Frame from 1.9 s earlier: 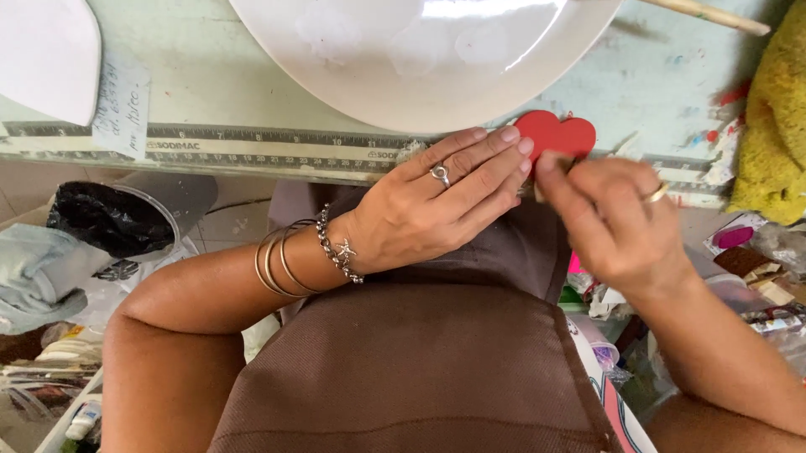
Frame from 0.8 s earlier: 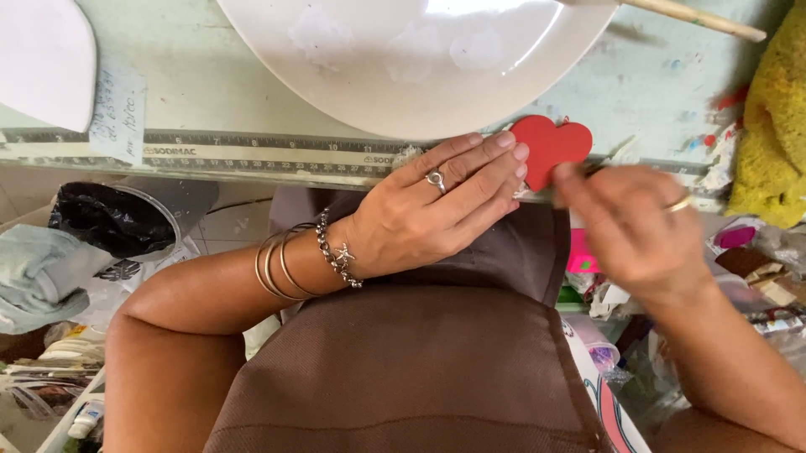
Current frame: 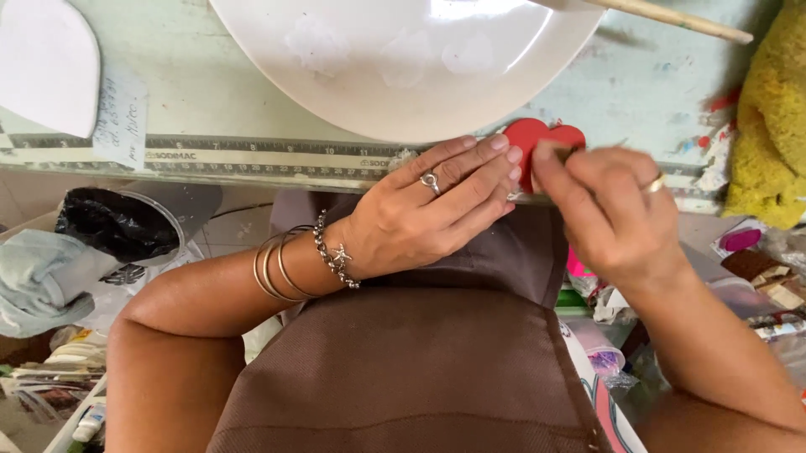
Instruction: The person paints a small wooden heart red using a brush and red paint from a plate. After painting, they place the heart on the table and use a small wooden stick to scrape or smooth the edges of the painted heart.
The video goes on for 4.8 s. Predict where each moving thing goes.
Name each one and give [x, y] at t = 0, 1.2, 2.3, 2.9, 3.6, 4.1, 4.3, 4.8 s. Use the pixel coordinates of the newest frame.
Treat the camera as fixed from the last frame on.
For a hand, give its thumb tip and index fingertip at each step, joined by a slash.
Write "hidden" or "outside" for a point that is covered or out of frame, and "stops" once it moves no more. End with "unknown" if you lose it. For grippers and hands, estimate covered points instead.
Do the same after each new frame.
red painted wooden heart: [535, 143] [546, 151] [530, 186] [543, 193] [545, 185] [537, 180] stops
small brown sandpaper piece: [554, 154] [537, 191] [580, 192] [596, 169] [560, 199] [552, 181] [567, 192] [537, 210]
left hand: [516, 196]/[510, 176] [519, 199]/[513, 178] [523, 230]/[527, 169] [512, 186]/[542, 161] [500, 180]/[543, 155] [502, 183]/[544, 151] stops
right hand: [550, 149]/[547, 149] [544, 176]/[548, 176] [563, 187]/[561, 184] [590, 167]/[571, 168] [537, 203]/[554, 199] [540, 190]/[541, 184] [553, 192]/[550, 187] [529, 201]/[543, 203]

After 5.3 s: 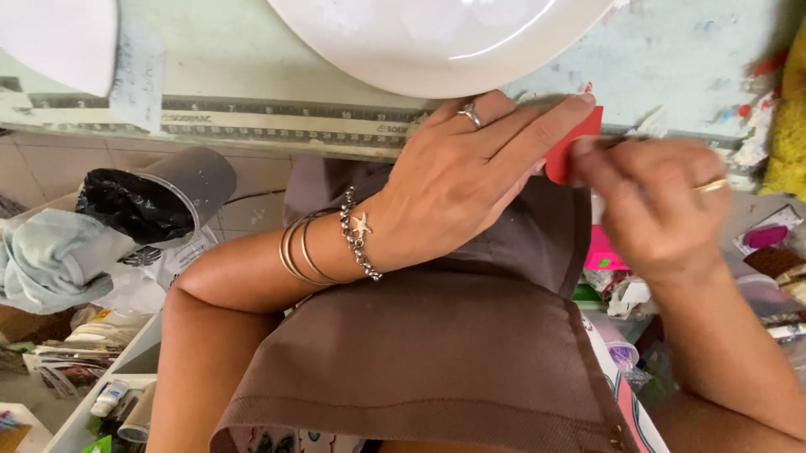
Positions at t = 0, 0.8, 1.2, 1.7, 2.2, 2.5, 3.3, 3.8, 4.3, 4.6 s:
small brown sandpaper piece: [597, 145] [609, 155] [604, 153] [595, 132] [623, 119] [625, 117] [622, 134] [615, 124] [619, 114] [641, 160]
left hand: [536, 141]/[585, 100] [526, 135]/[579, 102] [527, 134]/[579, 99] [519, 134]/[576, 93] [495, 147]/[575, 92] [499, 143]/[573, 92] [507, 142]/[571, 94] [504, 139]/[569, 93] [487, 140]/[570, 93] [514, 143]/[574, 87]
right hand: [574, 145]/[584, 149] [582, 162]/[587, 164] [582, 160]/[586, 160] [564, 147]/[574, 152] [575, 149]/[583, 145] [583, 146]/[585, 142] [580, 159]/[582, 153] [579, 140]/[585, 137] [588, 128]/[587, 124] [620, 186]/[622, 184]

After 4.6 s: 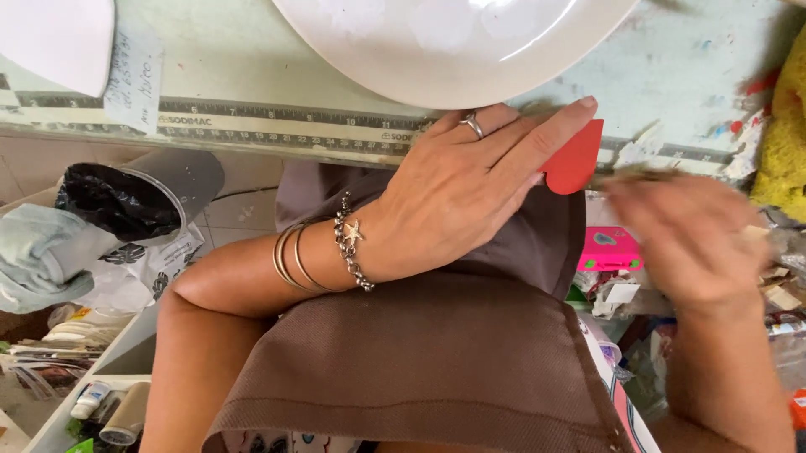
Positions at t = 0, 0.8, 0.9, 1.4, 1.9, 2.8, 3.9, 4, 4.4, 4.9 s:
red painted wooden heart: [573, 156] [607, 171] [614, 166] [607, 154] [599, 156] [591, 184] [615, 210] [614, 191] [610, 207] [707, 244]
small brown sandpaper piece: [640, 175] [662, 211] [648, 204] [592, 162] [595, 143] [607, 127] [613, 170] [642, 152] [721, 97] [715, 104]
left hand: [518, 155]/[582, 104] [546, 147]/[657, 129] [558, 142]/[659, 115] [575, 182]/[608, 126] [557, 184]/[584, 132] [554, 200]/[567, 160] [577, 234]/[582, 181] [576, 230]/[590, 181] [579, 206]/[606, 151] [663, 234]/[676, 212]
right hand: [619, 198]/[621, 197] [691, 227]/[672, 216] [687, 215]/[666, 208] [618, 167]/[625, 165] [598, 163]/[615, 158] [631, 147]/[622, 143] [666, 234]/[641, 222] [739, 230]/[703, 211] outside [786, 282]/[800, 200]

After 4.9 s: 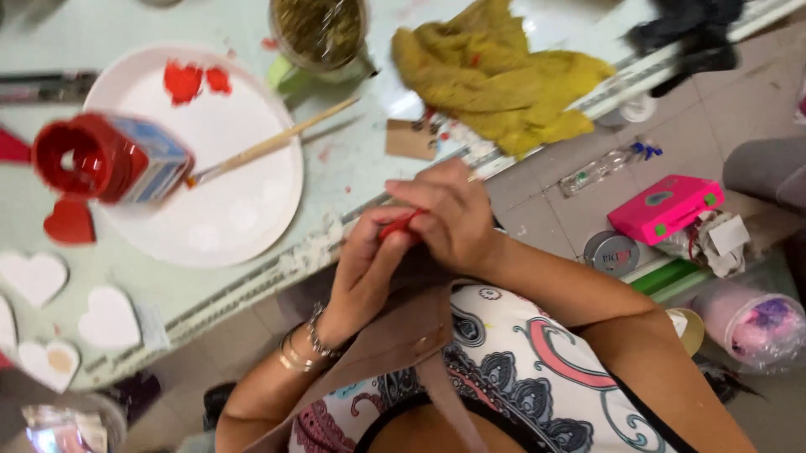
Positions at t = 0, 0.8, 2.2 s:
red painted wooden heart: [398, 226] [368, 244] [309, 259]
yellow cloth rag: [497, 78] [497, 78] [469, 59]
left hand: [391, 233]/[403, 213] [305, 242]/[369, 205] [300, 261]/[303, 218]
right hand: [415, 226]/[393, 184] [380, 332]/[347, 260] [463, 107]/[458, 95]

